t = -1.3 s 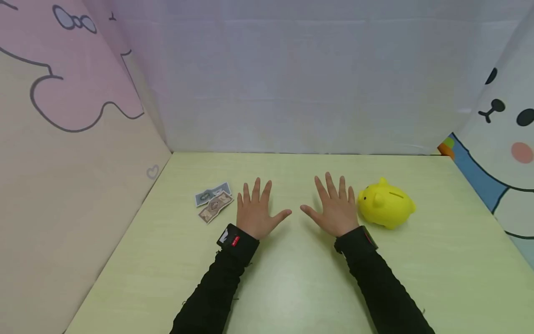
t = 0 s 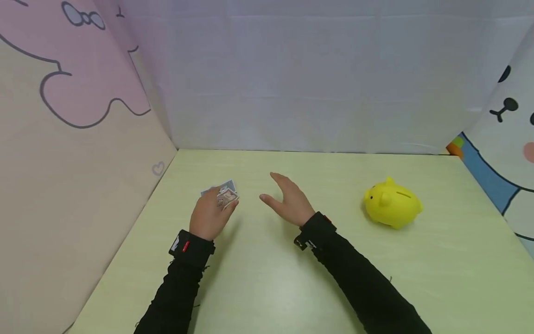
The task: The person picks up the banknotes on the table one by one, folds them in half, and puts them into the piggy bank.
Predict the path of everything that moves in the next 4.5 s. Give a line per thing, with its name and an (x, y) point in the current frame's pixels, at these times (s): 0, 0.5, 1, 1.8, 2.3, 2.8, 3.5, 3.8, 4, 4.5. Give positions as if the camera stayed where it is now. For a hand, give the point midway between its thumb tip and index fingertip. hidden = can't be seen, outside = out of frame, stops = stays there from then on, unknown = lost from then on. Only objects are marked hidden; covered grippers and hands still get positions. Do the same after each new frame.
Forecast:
brown banknote: (224, 199) (224, 199) (220, 201) (221, 201) (223, 202) (224, 203) (227, 200) (232, 200) (235, 199) (247, 196)
left hand: (229, 195) (214, 202) (213, 205) (211, 210) (211, 211) (215, 211) (219, 206) (224, 206) (228, 205) (236, 200)
right hand: (265, 185) (252, 188) (243, 195) (238, 197) (237, 198) (238, 198) (241, 196) (245, 196) (248, 196) (260, 191)

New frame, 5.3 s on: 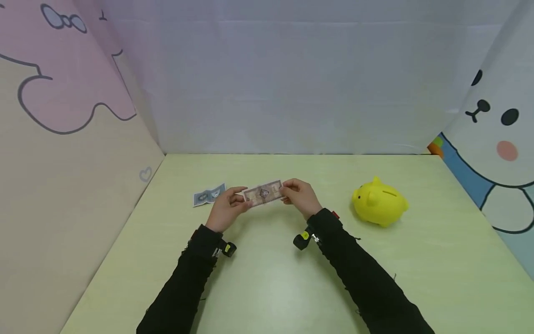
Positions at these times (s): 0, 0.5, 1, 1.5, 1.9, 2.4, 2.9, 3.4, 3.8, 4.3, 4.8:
brown banknote: hidden (283, 192) (295, 188) (296, 187) (296, 187) (295, 186) (293, 189) (294, 192) (298, 193) (295, 198) (296, 199)

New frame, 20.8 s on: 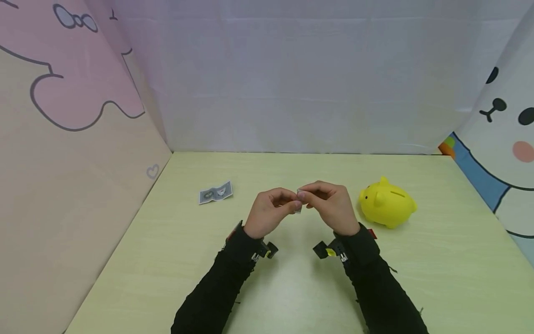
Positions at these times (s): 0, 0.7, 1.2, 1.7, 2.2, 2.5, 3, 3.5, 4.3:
yellow piggy bank: (388, 204) (388, 204) (388, 204) (388, 204) (388, 204) (386, 204) (382, 203) (366, 205) (341, 210)
right hand: (298, 194) (299, 192) (331, 184) (376, 181) (388, 192) (388, 195) (382, 195) (366, 199) (340, 206)

